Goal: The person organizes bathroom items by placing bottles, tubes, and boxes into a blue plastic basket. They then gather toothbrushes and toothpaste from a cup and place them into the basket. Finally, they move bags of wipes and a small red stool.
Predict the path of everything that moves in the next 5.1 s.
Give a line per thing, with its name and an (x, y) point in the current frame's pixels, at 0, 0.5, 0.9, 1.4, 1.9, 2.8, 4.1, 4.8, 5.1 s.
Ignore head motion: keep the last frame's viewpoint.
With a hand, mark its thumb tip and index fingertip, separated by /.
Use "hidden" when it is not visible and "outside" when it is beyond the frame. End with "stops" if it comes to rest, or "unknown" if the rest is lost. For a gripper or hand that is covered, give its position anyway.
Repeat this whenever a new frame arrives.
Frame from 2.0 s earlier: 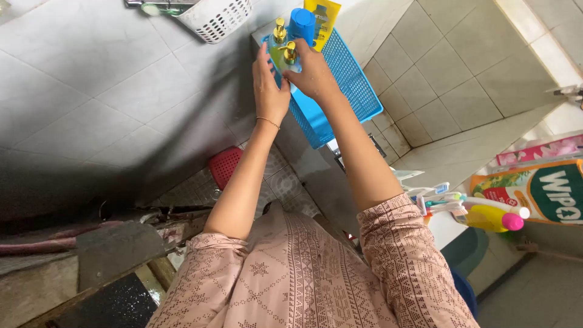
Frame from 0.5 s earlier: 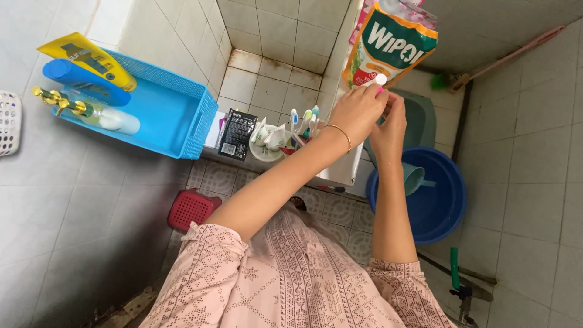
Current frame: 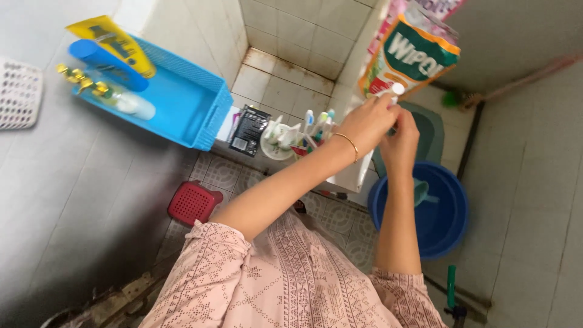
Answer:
yellow bottle with pink cap: (381, 86) (358, 58) (170, 44) (133, 75) (122, 76) (129, 82) stops
white bottle with red label: (393, 92) (393, 92) (393, 92) (393, 92) (393, 92) (393, 92) (390, 96) (386, 93) (340, 37)
left hand: (385, 118)/(393, 116) (348, 87)/(367, 58) (146, 32)/(145, 5) (140, 104)/(136, 95) (136, 113)/(141, 109) (126, 100)/(124, 90) (383, 122)/(384, 115) (379, 111)/(381, 96) (310, 44)/(317, 34)
right hand: (377, 121)/(386, 113) (353, 67)/(356, 64) (170, 61)/(170, 37) (130, 79)/(129, 55) (117, 79)/(118, 61) (137, 73)/(139, 46) (382, 106)/(403, 91) (380, 101)/(385, 93) (331, 45)/(341, 43)

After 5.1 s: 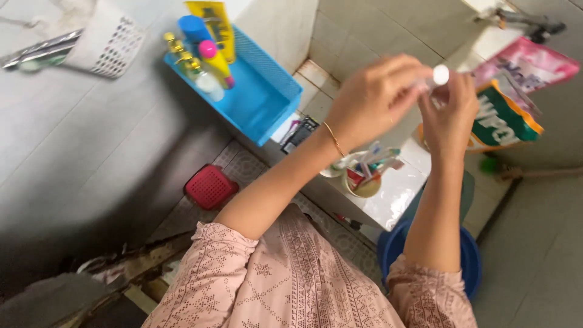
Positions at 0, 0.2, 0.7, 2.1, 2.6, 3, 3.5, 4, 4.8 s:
white bottle with red label: (432, 82) (354, 40) (244, 43) (231, 59) stops
white and green tube: (334, 149) (334, 149) (334, 149) (334, 149) (334, 149) (335, 153) (337, 151) (319, 124) (250, 61)
left hand: (422, 86)/(431, 78) (339, 43)/(347, 31) (240, 65)/(237, 55) (296, 96)/(301, 86) (337, 158)/(335, 141) (333, 159)/(334, 149) (326, 147)/(329, 146) (313, 116)/(311, 115) (254, 88)/(251, 82)
right hand: (423, 88)/(434, 89) (350, 44)/(371, 44) (248, 33)/(257, 24) (308, 45)/(331, 50) (360, 138)/(357, 133) (354, 158)/(353, 150) (346, 151)/(347, 145) (332, 110)/(339, 119) (254, 46)/(255, 41)

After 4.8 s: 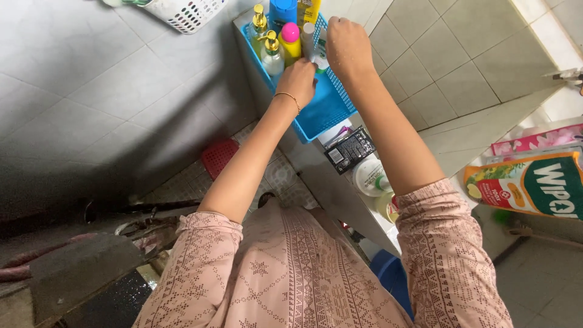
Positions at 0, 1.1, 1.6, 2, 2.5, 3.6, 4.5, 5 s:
translucent tube with green cap: (383, 183) (383, 183) (383, 183) (383, 183) (383, 183) (384, 95) (320, 65) (328, 64)
left hand: (317, 80)/(315, 73) (318, 86)/(319, 64) (320, 86)/(320, 62) (326, 80)/(328, 69) (396, 145)/(398, 144) (345, 101)/(346, 101) (321, 102)/(316, 95) (324, 102)/(320, 93)
right hand: (332, 37)/(335, 32) (323, 34)/(330, 38) (338, 45)/(335, 50) (332, 40)/(337, 35) (452, 113)/(445, 115) (399, 86)/(409, 90) (326, 51)/(335, 57) (333, 55)/(341, 55)

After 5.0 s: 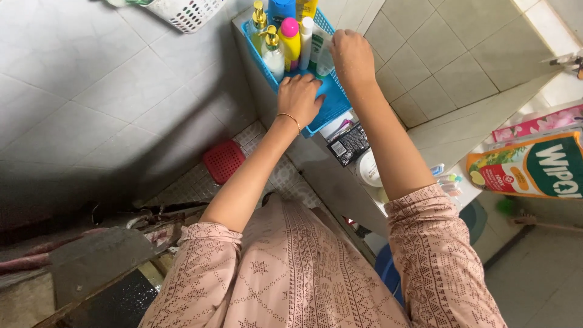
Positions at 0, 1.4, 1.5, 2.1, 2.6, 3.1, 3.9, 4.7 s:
round white jar: (370, 169) (373, 179) (374, 177) (378, 127) (321, 96) (317, 108) (318, 107) (335, 115)
left hand: (324, 94)/(320, 85) (357, 189)/(383, 162) (358, 189)/(380, 163) (366, 142)/(379, 113) (318, 116)/(320, 83) (305, 117)/(317, 85) (303, 107)/(310, 92) (407, 182)/(417, 173)
right hand: (331, 47)/(339, 47) (401, 169)/(401, 169) (401, 167)/(400, 168) (376, 115)/(379, 119) (333, 105)/(323, 101) (328, 115)/(324, 110) (333, 120)/(324, 121) (433, 192)/(434, 190)

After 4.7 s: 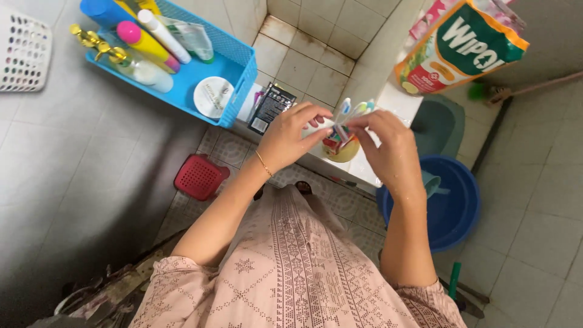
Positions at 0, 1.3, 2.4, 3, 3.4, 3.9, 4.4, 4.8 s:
red and white toothpaste tube: (332, 141) (333, 131) (330, 111) (328, 121) (319, 126) (311, 114) stops
white and orange toothbrush: hidden hidden (364, 126) (361, 127) (321, 124) (302, 111) stops
pink and white toothbrush: hidden hidden hidden hidden hidden (353, 129) (355, 126) (382, 125)
left hand: (325, 131)/(329, 117) (352, 144)/(344, 137) (347, 116)/(344, 117) (352, 152)/(345, 127) (339, 133)/(330, 131) (334, 119)/(321, 126) (333, 115)/(324, 122) (314, 96)/(322, 123)
right hand: (350, 130)/(347, 128) (347, 126)/(345, 121) (375, 120)/(381, 117) (369, 119)/(380, 114) (328, 122)/(335, 110) (357, 129)/(366, 123) (358, 125)/(365, 127) (380, 119)/(390, 122)

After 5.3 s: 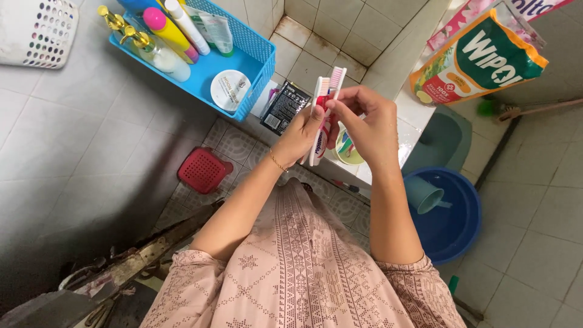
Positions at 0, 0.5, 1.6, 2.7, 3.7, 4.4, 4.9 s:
red and white toothpaste tube: (322, 118) (320, 112) (326, 113) (303, 112) (309, 108) (315, 109) (309, 110)
white and orange toothbrush: (314, 111) (312, 109) (314, 113) (291, 110) (301, 110) (307, 112) (302, 114)
pink and white toothbrush: (329, 108) (328, 107) (327, 109) (305, 103) (315, 101) stops
teal toothbrush: (346, 143) (346, 143) (369, 126) (314, 127) (315, 121) (321, 123) (318, 125)
white and green toothbrush: (370, 119) (370, 119) (370, 119) (370, 119) (370, 119) (366, 126) (412, 128)
left hand: (320, 95)/(335, 118) (345, 121)/(337, 124) (347, 118)/(344, 119) (313, 98)/(320, 114) (336, 117)/(325, 119) (340, 115)/(331, 119) (333, 119)/(328, 123)
right hand: (321, 106)/(326, 102) (332, 104)/(345, 99) (368, 128)/(376, 125) (310, 120)/(315, 118) (382, 107)/(387, 100) (363, 125)/(367, 120) (417, 120)/(416, 122)

